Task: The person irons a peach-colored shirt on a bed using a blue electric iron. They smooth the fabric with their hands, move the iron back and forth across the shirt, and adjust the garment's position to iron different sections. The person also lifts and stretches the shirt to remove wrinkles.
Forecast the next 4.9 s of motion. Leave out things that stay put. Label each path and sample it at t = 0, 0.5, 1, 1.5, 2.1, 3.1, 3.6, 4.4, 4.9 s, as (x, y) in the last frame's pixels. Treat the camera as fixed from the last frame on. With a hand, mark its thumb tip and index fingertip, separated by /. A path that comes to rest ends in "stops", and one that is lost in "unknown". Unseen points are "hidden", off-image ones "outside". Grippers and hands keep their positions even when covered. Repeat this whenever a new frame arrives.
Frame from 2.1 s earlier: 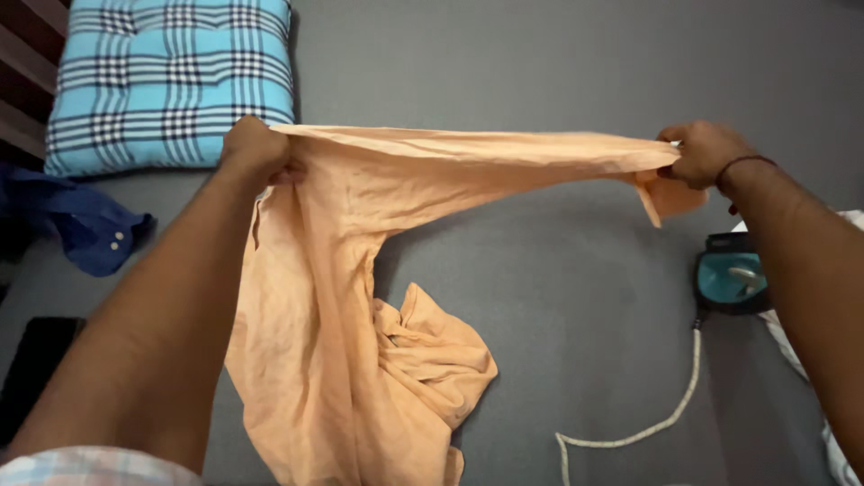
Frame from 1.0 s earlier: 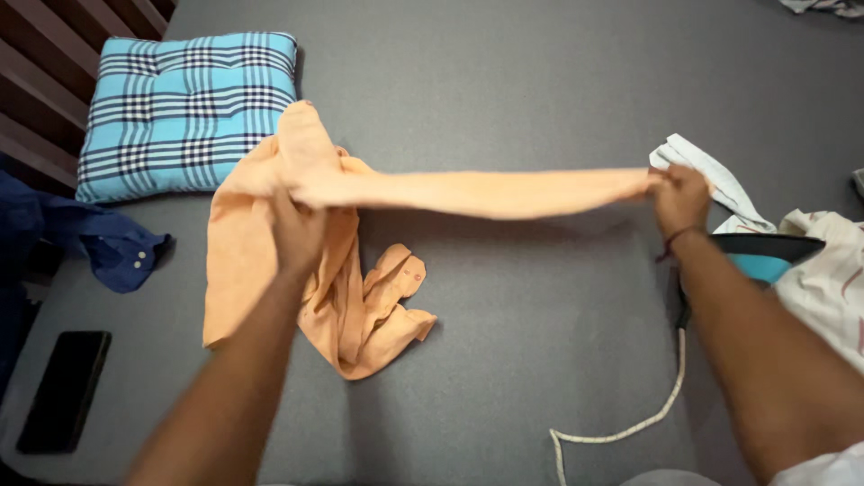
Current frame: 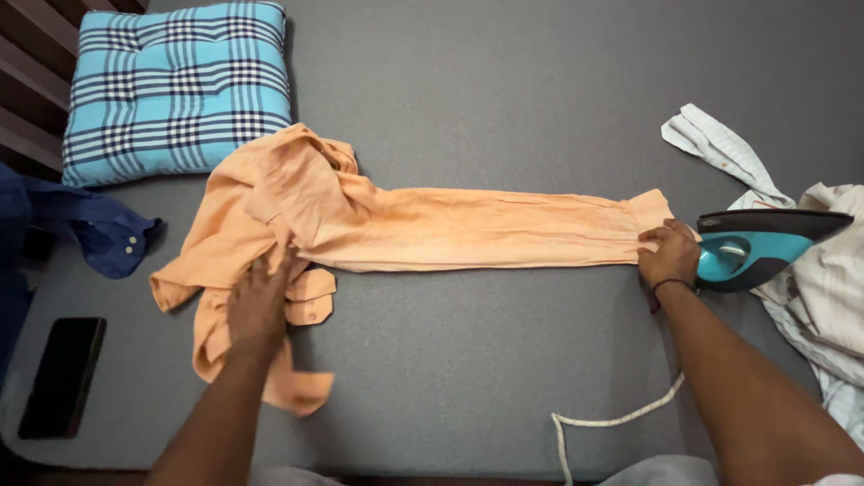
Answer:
peach long-sleeved shirt: (331, 227) (335, 229) (337, 222) (349, 211) (351, 223) (361, 235) (365, 236) (353, 236) (350, 236)
left hand: (276, 299)/(287, 244) (345, 283)/(349, 269) (381, 244)/(385, 241) (422, 267)/(427, 192) (419, 250)/(430, 213) (418, 279)/(419, 274) (425, 289)/(424, 282) (427, 274)/(419, 202) (427, 273)/(421, 201)
right hand: (639, 249)/(642, 236) (648, 257)/(650, 253) (625, 230)/(626, 220) (576, 222)/(597, 189) (568, 246)/(595, 193) (491, 262)/(495, 223) (492, 265)/(495, 222) (558, 230)/(579, 196) (584, 228)/(613, 198)

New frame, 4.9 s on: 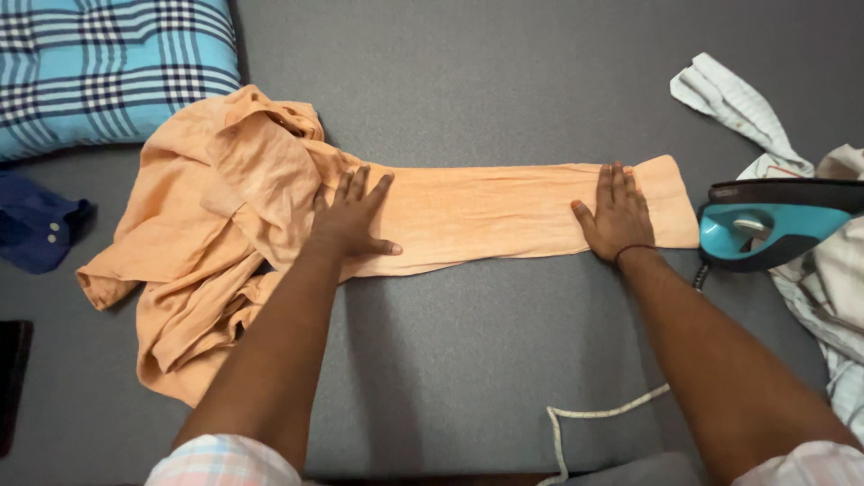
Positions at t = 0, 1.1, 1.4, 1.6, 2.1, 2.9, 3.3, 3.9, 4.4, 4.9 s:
peach long-sleeved shirt: (308, 216) (316, 219) (327, 220) (324, 220) (324, 217) (329, 231) (329, 222) (306, 233) (304, 192) (305, 204)
left hand: (399, 258)/(389, 173) (383, 274)/(382, 268) (367, 287)/(367, 283) (354, 301)/(360, 283) (354, 294)/(360, 278) (449, 248)/(451, 209) (454, 248)/(437, 198) (403, 243)/(363, 193) (366, 241)/(360, 199) (368, 253)/(362, 210)
right hand: (575, 202)/(608, 166) (565, 246)/(576, 206) (590, 253)/(608, 214) (594, 253)/(610, 213) (596, 254)/(611, 212) (477, 227)/(492, 184) (514, 222)/(539, 180) (580, 210)/(619, 173) (621, 227)/(645, 191) (688, 240)/(695, 263)

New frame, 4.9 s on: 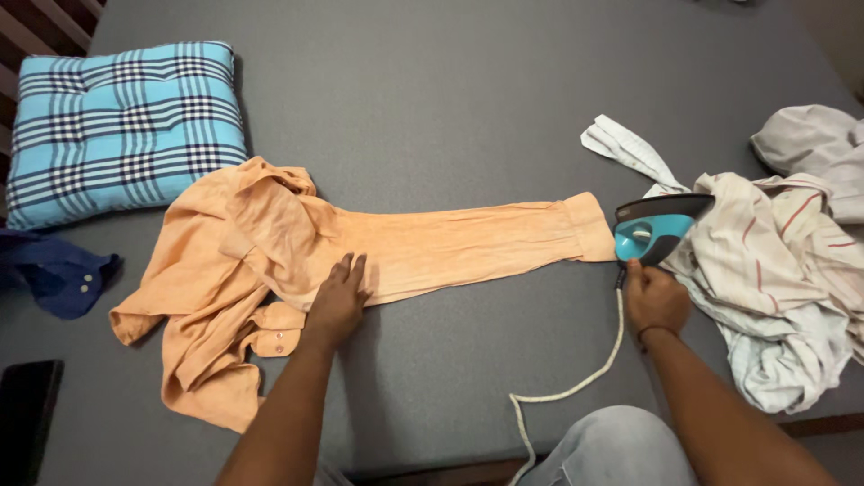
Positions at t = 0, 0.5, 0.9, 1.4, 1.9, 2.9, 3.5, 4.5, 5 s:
peach long-sleeved shirt: (313, 252) (324, 246) (319, 252) (328, 263) (335, 259) (331, 272) (331, 259) stops
blue and black electric iron: (655, 228) (677, 221) (616, 164) (397, 251) (389, 252) (399, 256) (400, 257) (425, 240) (469, 236)
left hand: (367, 291)/(361, 255) (376, 297)/(364, 263) (387, 315)/(365, 268) (383, 303)/(355, 270) (380, 313)/(350, 270) (374, 321)/(346, 279) (365, 317)/(355, 287) stops
right hand: (628, 261)/(639, 280) (665, 243)/(700, 243) (627, 189)/(652, 181) (407, 245)/(423, 235) (394, 243)/(411, 237) (390, 262)/(407, 251) (395, 270)/(412, 262) (442, 237)/(461, 231) (490, 231)/(512, 229)

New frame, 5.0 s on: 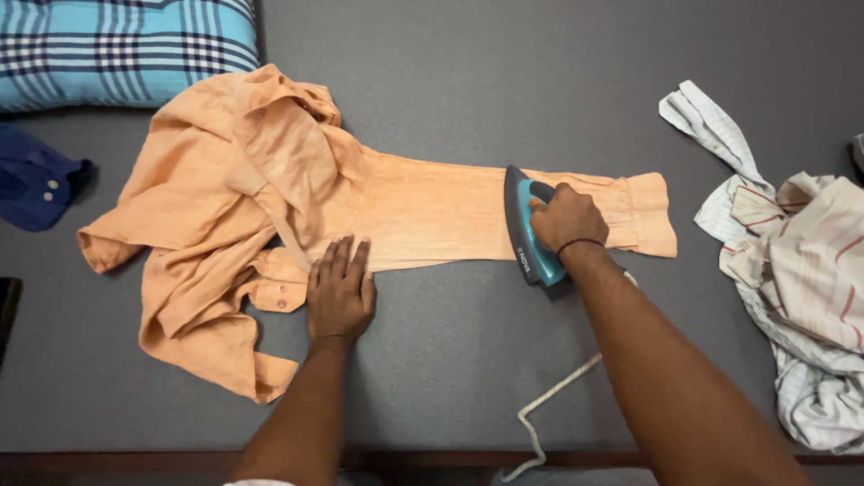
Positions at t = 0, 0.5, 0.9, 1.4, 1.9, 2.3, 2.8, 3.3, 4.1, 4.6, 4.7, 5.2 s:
peach long-sleeved shirt: (332, 200) (331, 198) (332, 198) (336, 203) (339, 205) (341, 206) (347, 204) (347, 206) (347, 203) (346, 202) (347, 205) (356, 203)
blue and black electric iron: (536, 227) (591, 228) (619, 232) (600, 233) (544, 234) (526, 236) (489, 237) (439, 236) (421, 208) (412, 234) (412, 246) (416, 275)
left hand: (368, 274)/(365, 240) (370, 273)/(365, 237) (371, 273)/(366, 237) (374, 274)/(368, 240) (374, 273)/(363, 240) (375, 276)/(360, 241) (378, 274)/(355, 240) (378, 274)/(349, 242) (377, 274)/(353, 241) (373, 273)/(350, 241) (370, 273)/(351, 244) (343, 268)/(337, 259)
right hand: (531, 203)/(555, 203) (589, 202)/(614, 202) (622, 200)/(651, 204) (599, 203)/(630, 206) (539, 208)/(566, 208) (519, 209)/(547, 207) (482, 213)/(509, 210) (427, 215)/(453, 209) (405, 180)/(429, 171) (397, 215)/(422, 203) (398, 227)/(421, 213) (404, 261)/(426, 247)

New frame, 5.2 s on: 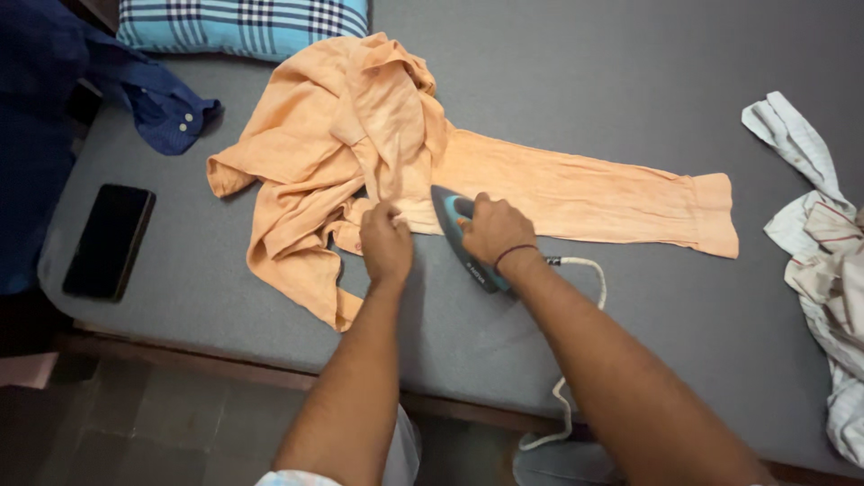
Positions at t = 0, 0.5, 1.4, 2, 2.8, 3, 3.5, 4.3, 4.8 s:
peach long-sleeved shirt: (419, 162) (416, 158) (414, 152) (420, 142) (425, 140) (425, 139) (427, 147) (436, 143) (431, 141)
blue and black electric iron: (468, 238) (454, 247) (534, 240) (606, 254) (676, 258) (686, 262) (714, 289) (560, 191) (620, 196)
left hand: (398, 223)/(393, 213) (398, 217)/(381, 218) (393, 212)/(370, 208) (509, 221)/(514, 215) (531, 213)/(536, 210) (533, 216)/(537, 212) (535, 226)/(541, 218) (513, 229)/(475, 155) (504, 227)/(470, 154)
right hand: (460, 222)/(481, 212) (445, 236)/(466, 226) (529, 217)/(553, 214) (607, 225)/(632, 228) (685, 229)/(708, 235) (693, 233)/(720, 237) (733, 257)/(760, 269) (561, 165)/(585, 164) (622, 167)/(647, 172)

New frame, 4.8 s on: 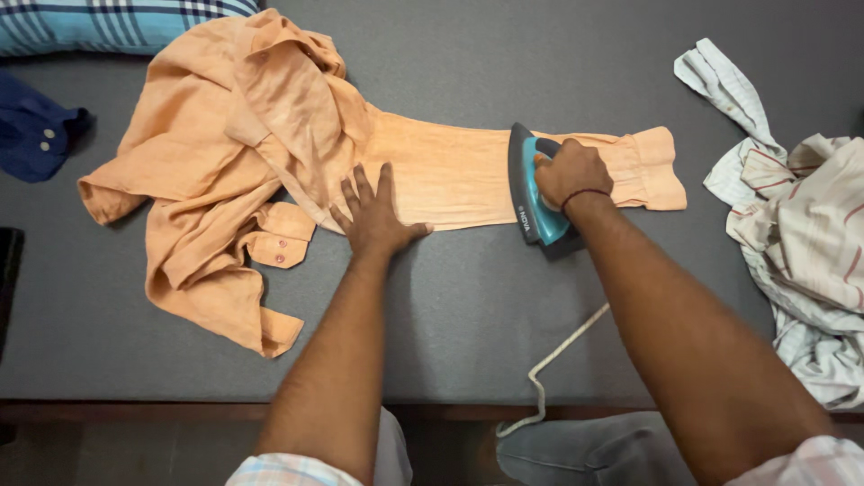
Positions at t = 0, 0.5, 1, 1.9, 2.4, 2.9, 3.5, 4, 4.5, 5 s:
peach long-sleeved shirt: (337, 154) (342, 154) (343, 155) (335, 157) (335, 158) (336, 167) (333, 137) (334, 139) (328, 135) (334, 141)
blue and black electric iron: (539, 189) (614, 194) (632, 196) (663, 193) (675, 186) (677, 187) (665, 196) (669, 188) (665, 176) (649, 215)
left hand: (430, 234)/(383, 163) (432, 234)/(385, 162) (435, 235)/(387, 163) (431, 238)/(382, 166) (430, 242)/(381, 171) (429, 249)/(382, 176) (420, 225)/(374, 153) (422, 228)/(375, 157) (417, 224)/(369, 152) (406, 222)/(384, 177)
right hand: (535, 159)/(561, 161) (617, 164)/(646, 166) (641, 162)/(669, 170) (672, 159)/(702, 167) (683, 149)/(712, 161) (688, 152)/(716, 160) (672, 167)/(699, 174) (678, 156)/(705, 165) (671, 144)/(701, 151) (654, 186)/(681, 188)

